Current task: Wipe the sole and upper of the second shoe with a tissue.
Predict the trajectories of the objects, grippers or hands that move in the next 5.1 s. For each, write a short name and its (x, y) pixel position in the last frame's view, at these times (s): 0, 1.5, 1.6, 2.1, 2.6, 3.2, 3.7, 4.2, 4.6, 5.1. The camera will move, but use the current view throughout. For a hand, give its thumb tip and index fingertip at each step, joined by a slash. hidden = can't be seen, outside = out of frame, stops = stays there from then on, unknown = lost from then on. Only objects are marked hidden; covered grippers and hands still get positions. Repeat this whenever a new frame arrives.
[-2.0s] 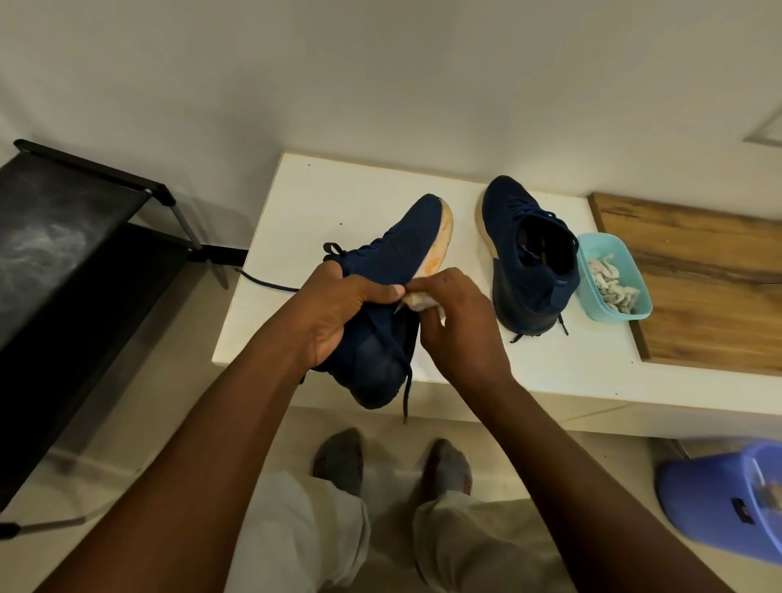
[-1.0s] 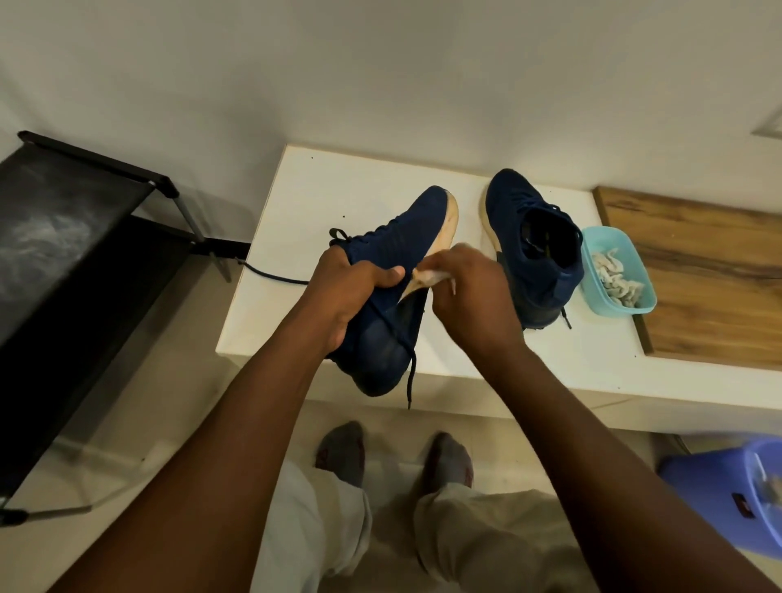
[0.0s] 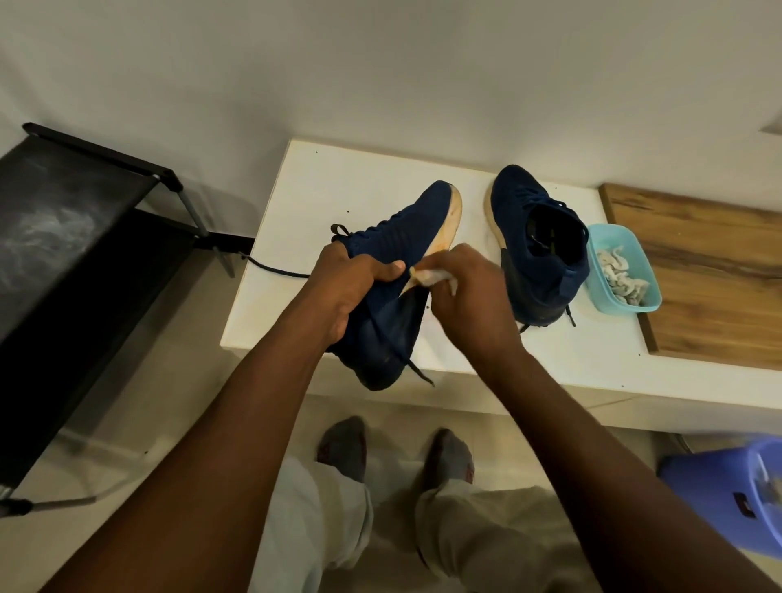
crumpled white tissue: (430, 276) (463, 220) (449, 252) (442, 267) (448, 255) (457, 225) (463, 203) (453, 181) (462, 197) (454, 184)
right hand: (438, 281)/(418, 271) (470, 222)/(455, 216) (461, 256)/(445, 244) (450, 271)/(435, 261) (455, 256)/(443, 250) (466, 229)/(453, 219) (471, 206)/(454, 201) (466, 189)/(447, 189) (468, 200)/(453, 202) (463, 188)/(448, 193)

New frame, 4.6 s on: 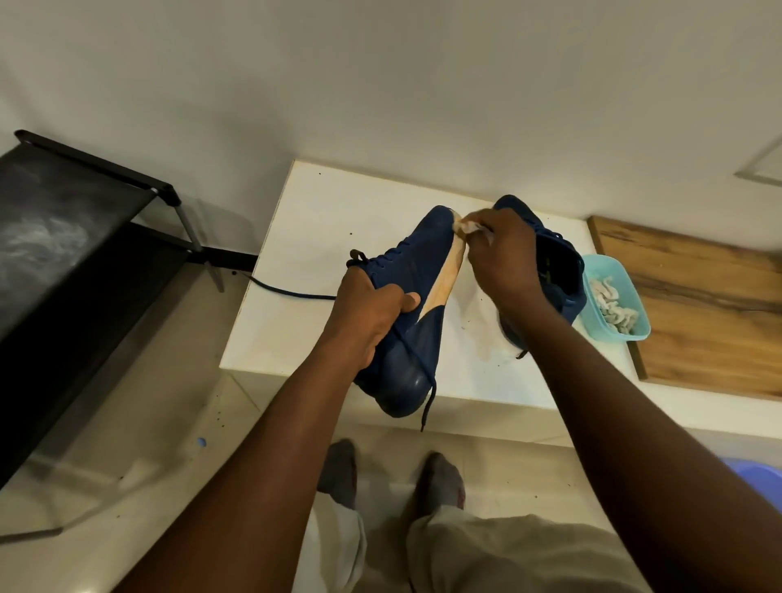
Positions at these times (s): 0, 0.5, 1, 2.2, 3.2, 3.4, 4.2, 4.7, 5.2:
crumpled white tissue: (468, 226) (460, 213) (470, 225) (458, 206) (475, 214) (453, 248) (459, 246) (461, 228) (456, 210)
right hand: (474, 229)/(460, 230) (469, 217)/(453, 221) (472, 221)/(465, 231) (468, 208)/(456, 214) (484, 216)/(479, 206) (465, 287)/(446, 251) (477, 260)/(461, 252) (472, 225)/(455, 220) (468, 208)/(453, 204)

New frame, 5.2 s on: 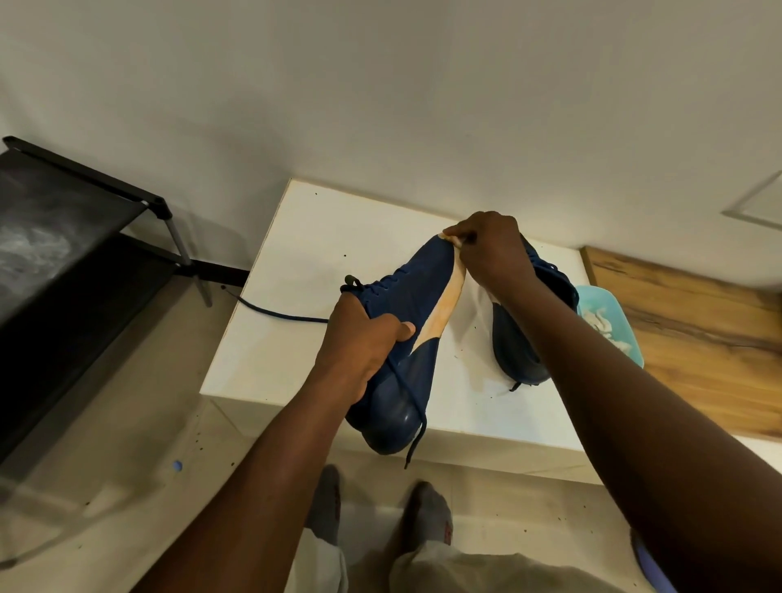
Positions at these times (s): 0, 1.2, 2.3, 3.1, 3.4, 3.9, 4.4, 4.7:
navy blue sneaker: (402, 334) (404, 336) (402, 334) (401, 333) (403, 335) (411, 339) (406, 311) (381, 327)
crumpled white tissue: (452, 238) (451, 235) (449, 282) (449, 232) (451, 257) (458, 280) (487, 276) (455, 316)
left hand: (410, 324)/(391, 305) (412, 323)/(393, 303) (413, 324)/(392, 306) (407, 325)/(389, 305) (410, 326)/(398, 307) (428, 328)/(416, 304) (433, 305)/(433, 304) (424, 328)/(414, 328)
right hand: (464, 237)/(450, 232) (466, 237)/(450, 232) (461, 282)/(451, 275) (459, 233)/(447, 234) (461, 256)/(448, 257) (471, 288)/(454, 280) (495, 277)/(484, 268) (466, 314)/(454, 312)

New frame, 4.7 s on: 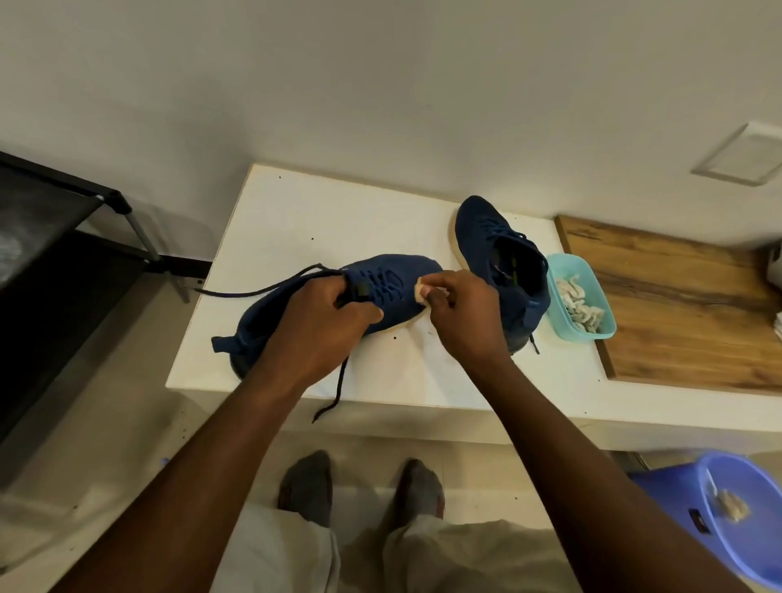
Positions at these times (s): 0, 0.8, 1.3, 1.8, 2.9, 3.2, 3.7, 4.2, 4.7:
navy blue sneaker: (342, 306) (328, 312) (330, 318) (342, 303) (342, 294) (342, 297) (344, 300) (338, 298) (349, 297)
crumpled white tissue: (423, 291) (392, 286) (425, 275) (412, 262) (423, 270) (400, 271) (386, 279) (378, 273) (400, 281)
left hand: (385, 303)/(377, 304) (377, 283)/(388, 289) (356, 291)/(371, 297) (373, 290)/(394, 278) (405, 342)/(399, 346) (400, 352)/(396, 353) (406, 351)/(399, 348) (400, 354)/(391, 349) (402, 354)/(400, 347)
right hand: (434, 288)/(421, 287) (398, 280)/(388, 277) (430, 280)/(420, 273) (420, 264)/(404, 259) (425, 266)/(413, 256) (409, 268)/(397, 259) (397, 278)/(383, 269) (399, 277)/(383, 271) (408, 269)/(391, 262)

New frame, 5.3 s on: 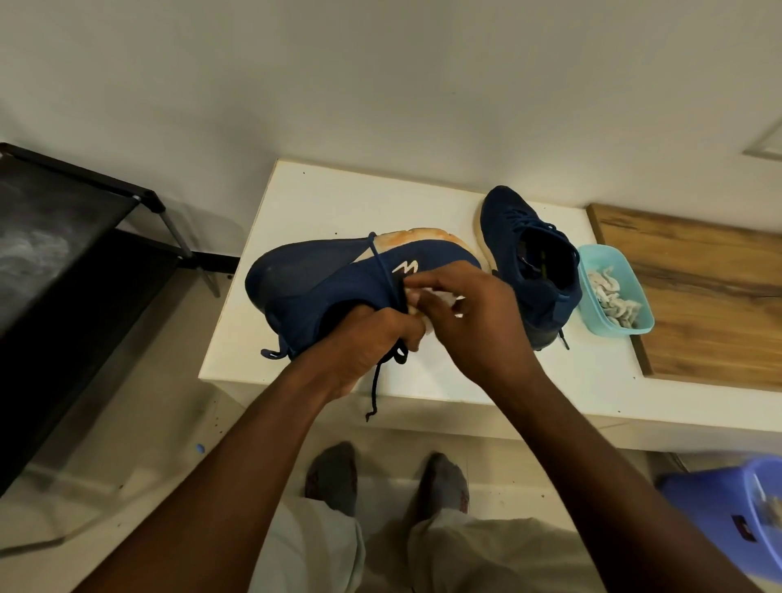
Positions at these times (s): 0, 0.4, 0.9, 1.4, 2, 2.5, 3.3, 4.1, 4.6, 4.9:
navy blue sneaker: (360, 287) (376, 287) (399, 293) (399, 297) (393, 300) (399, 300) (391, 298) stops
crumpled white tissue: (430, 303) (421, 274) (444, 278) (415, 266) (393, 282) (403, 263) (402, 257) (387, 265) (410, 285) (393, 275)
left hand: (423, 342)/(420, 335) (416, 287)/(438, 287) (401, 275)/(408, 269) (391, 265)/(404, 269) (397, 286)/(409, 280) (397, 297)/(413, 291) (393, 296)/(413, 288) (386, 304)/(401, 302) stops
right hand: (420, 288)/(406, 279) (425, 264)/(417, 263) (434, 273)/(430, 266) (429, 280)/(413, 267) (410, 283)/(386, 279) (415, 263)/(403, 272) (410, 256)/(407, 277) (395, 265)/(386, 268) (415, 286)/(410, 293) (399, 275)/(390, 282)

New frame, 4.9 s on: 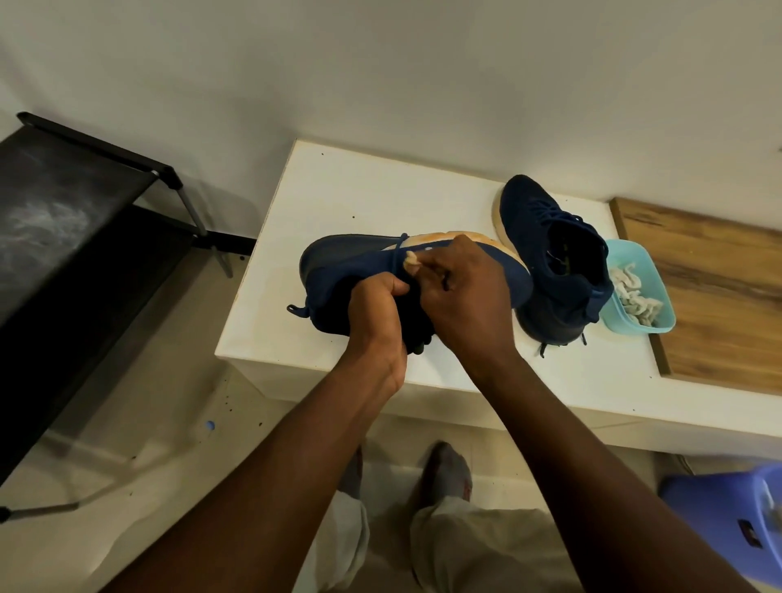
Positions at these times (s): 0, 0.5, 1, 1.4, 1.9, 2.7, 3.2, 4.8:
crumpled white tissue: (413, 260) (438, 281) (435, 261) (427, 254) (414, 256) (435, 253) (407, 267) (417, 259)
left hand: (410, 292)/(423, 289) (410, 292)/(421, 288) (412, 286)/(425, 280) (413, 286)/(427, 278) (413, 293)/(430, 289) (413, 291)/(426, 292) (404, 263)/(427, 271) (425, 315)/(432, 325)
right hand: (420, 261)/(409, 267) (447, 283)/(439, 285) (440, 264)/(429, 264) (435, 253)/(420, 252) (430, 260)/(411, 256) (440, 253)/(429, 250) (421, 272)/(406, 276) (432, 284)/(415, 252)

